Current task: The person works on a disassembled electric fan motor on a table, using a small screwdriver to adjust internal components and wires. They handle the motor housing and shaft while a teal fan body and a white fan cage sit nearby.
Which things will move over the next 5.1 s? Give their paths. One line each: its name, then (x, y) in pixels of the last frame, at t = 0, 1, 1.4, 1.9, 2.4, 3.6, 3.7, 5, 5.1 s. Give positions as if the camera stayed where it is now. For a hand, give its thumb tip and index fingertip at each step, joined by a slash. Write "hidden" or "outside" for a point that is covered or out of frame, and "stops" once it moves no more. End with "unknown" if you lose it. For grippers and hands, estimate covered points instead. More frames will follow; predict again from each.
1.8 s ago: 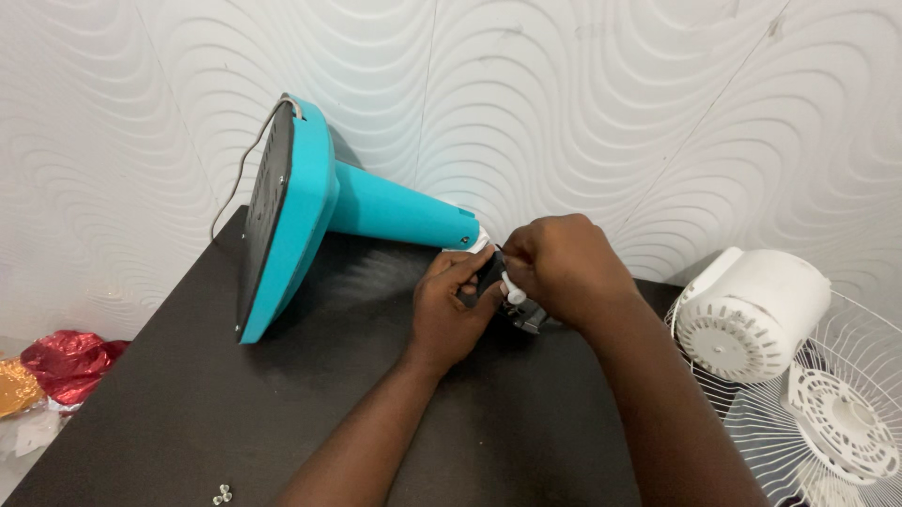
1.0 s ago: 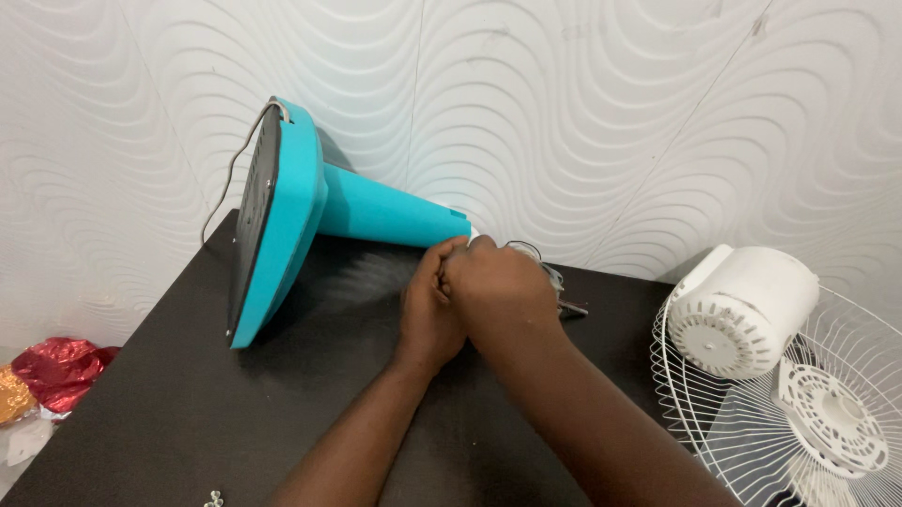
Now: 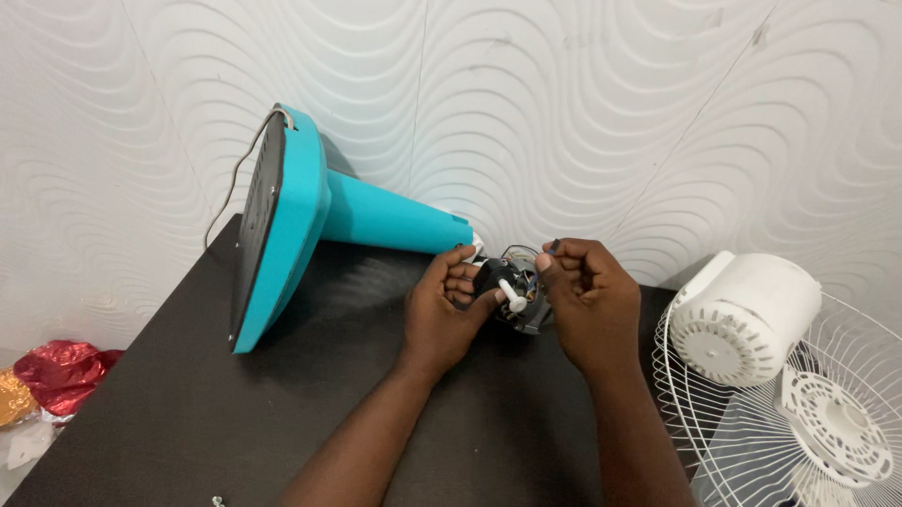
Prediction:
small blue screwdriver: (550, 249) (537, 275) (537, 273) (555, 254) (547, 277) (539, 279) stops
right hand: (542, 258)/(548, 249) (548, 266)/(575, 255) (541, 271)/(552, 263) (550, 274)/(586, 239) (542, 278)/(543, 271) (558, 273)/(537, 278) (558, 272)/(537, 276) (554, 273)/(547, 265) (553, 275)/(546, 267)

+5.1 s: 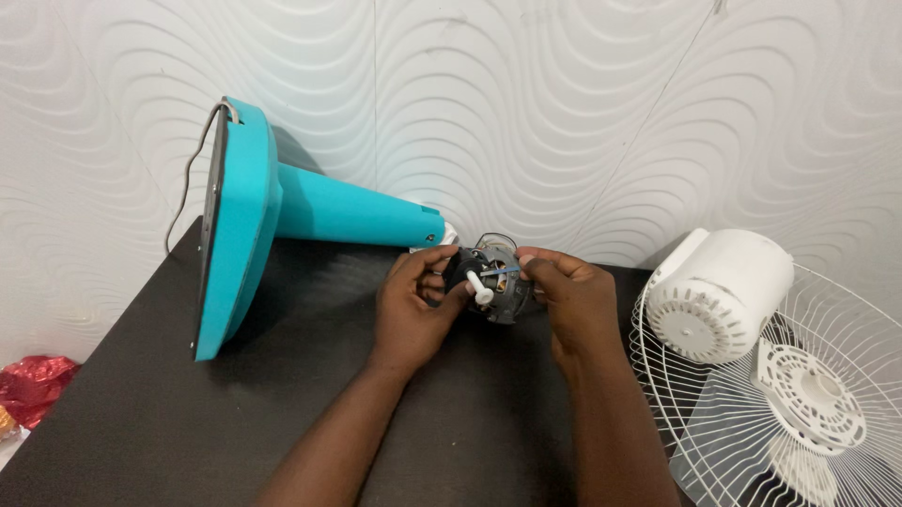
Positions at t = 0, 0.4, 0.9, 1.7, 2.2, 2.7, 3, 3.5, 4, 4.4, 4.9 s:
small blue screwdriver: (512, 269) (511, 266) (506, 274) (506, 273) (506, 273) (508, 276) (504, 277) (505, 281) (504, 281) (497, 280) (494, 281)
left hand: (472, 287)/(457, 246) (472, 290)/(460, 247) (474, 291)/(459, 250) (474, 291)/(461, 250) (477, 292)/(459, 253) (455, 298)/(464, 250) (460, 286)/(455, 256) (461, 285)/(457, 256) (463, 289)/(457, 257) (472, 298)/(456, 266) (470, 302)/(453, 263)
right hand: (527, 263)/(521, 256) (523, 257)/(519, 255) (519, 257)/(523, 254) (525, 264)/(524, 259) (525, 265)/(522, 265) (523, 268)/(519, 267) (521, 263)/(510, 272) (522, 267)/(512, 275) (520, 266)/(509, 276) (513, 265)/(502, 272) (512, 261)/(503, 269)

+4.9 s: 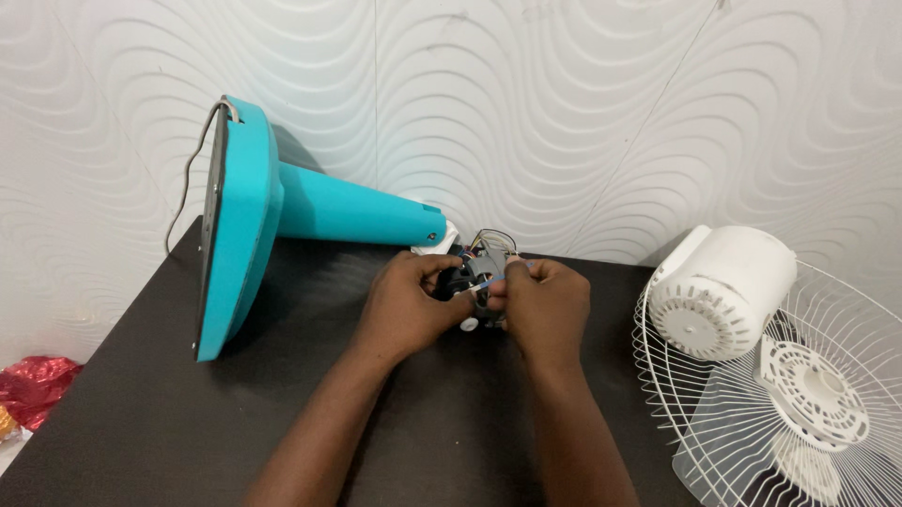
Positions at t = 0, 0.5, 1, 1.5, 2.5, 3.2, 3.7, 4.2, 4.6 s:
grey fan motor with black gearbox and white knob: (481, 277) (482, 277) (481, 276) (511, 262) (489, 278) (483, 281) (463, 276) (497, 269) (488, 281)
left hand: (471, 302)/(454, 263) (473, 299)/(458, 260) (476, 301)/(460, 263) (469, 296)/(452, 269) (467, 295)/(458, 258) (467, 293)/(460, 259) (462, 292)/(461, 257) (448, 293)/(455, 276) (464, 291)/(457, 260)
right hand: (513, 260)/(504, 269) (514, 255)/(508, 263) (511, 246)/(506, 262) (447, 281)/(447, 275) (526, 265)/(521, 272) (502, 263)/(509, 259) (468, 252)/(476, 256) (451, 305)/(446, 291) (520, 255)/(522, 253)

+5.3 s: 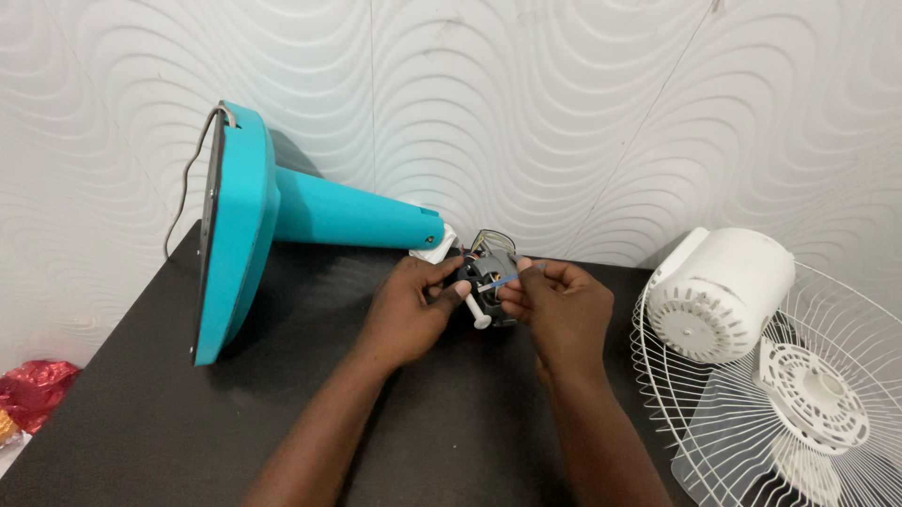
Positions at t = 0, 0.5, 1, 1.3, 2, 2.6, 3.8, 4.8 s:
small blue screwdriver: (507, 280) (508, 283) (506, 284) (499, 283) (475, 280) (451, 269) stops
left hand: (467, 288)/(459, 257) (466, 288)/(457, 258) (466, 286)/(462, 253) (471, 291)/(478, 269) (447, 284)/(452, 266) (434, 268)/(434, 262) (409, 278)/(428, 260) (406, 292)/(434, 264)
right hand: (522, 260)/(521, 265) (527, 271)/(534, 272) (523, 275)/(525, 279) (522, 275)/(530, 280) (497, 301)/(501, 281) (492, 316)/(506, 253) (492, 317)/(494, 260) (486, 314)/(489, 252)

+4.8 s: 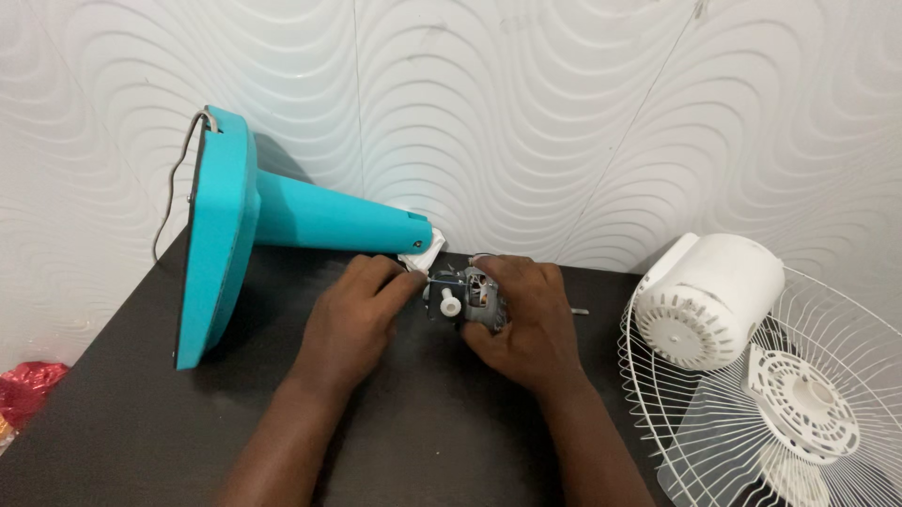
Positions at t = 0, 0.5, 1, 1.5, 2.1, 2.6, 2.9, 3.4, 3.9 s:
small blue screwdriver: (438, 280) (437, 286) (434, 291) (420, 291) (420, 288) (417, 283) (420, 285) (417, 270) (432, 283)
left hand: (393, 300)/(420, 272) (400, 298)/(418, 273) (391, 300)/(419, 275) (384, 290)/(400, 276) (380, 286)/(396, 274) (378, 288)/(398, 275) (386, 305)/(401, 293) (404, 280)/(405, 267) (420, 295)/(429, 278)
right hand: (474, 322)/(475, 259) (468, 329)/(472, 275) (464, 333)/(466, 277) (455, 302)/(461, 277) (449, 305)/(461, 277) (446, 292)/(461, 269) (445, 284)/(464, 264) (447, 279)/(465, 261) (440, 292)/(454, 268)

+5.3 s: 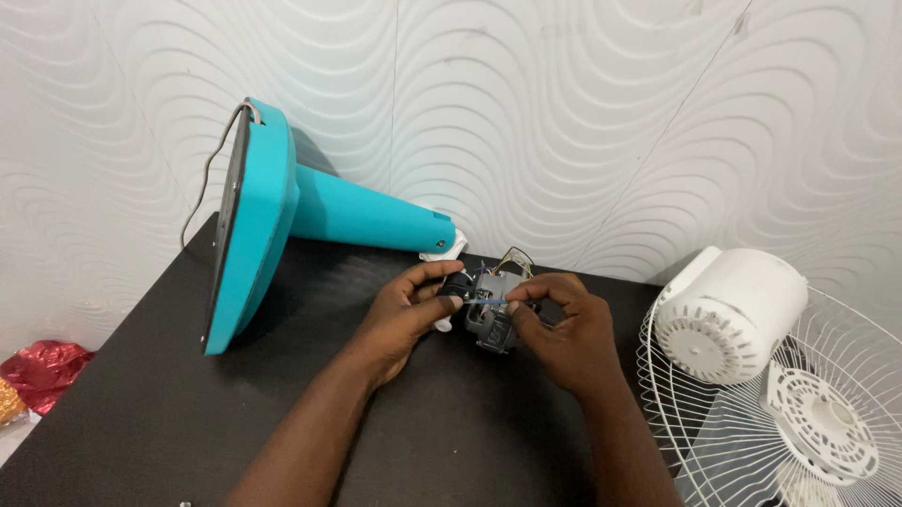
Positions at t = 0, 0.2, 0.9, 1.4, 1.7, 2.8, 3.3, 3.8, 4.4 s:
small blue screwdriver: (490, 300) (490, 299) (483, 303) (487, 301) (490, 302) (487, 301) (488, 299) (507, 309) (497, 302)
left hand: (458, 303)/(461, 269) (459, 302)/(462, 268) (470, 316)/(471, 270) (462, 306)/(468, 269) (462, 308)/(470, 269) (470, 312)/(470, 283) (469, 307)/(471, 286) (454, 291)/(467, 280) (440, 311)/(469, 280)
right hand: (515, 309)/(515, 297) (513, 308)/(515, 296) (496, 308)/(505, 300) (504, 312)/(503, 298) (506, 307)/(510, 298) (506, 304)/(506, 304) (503, 297)/(501, 297) (505, 319)/(510, 309) (525, 323)/(512, 303)

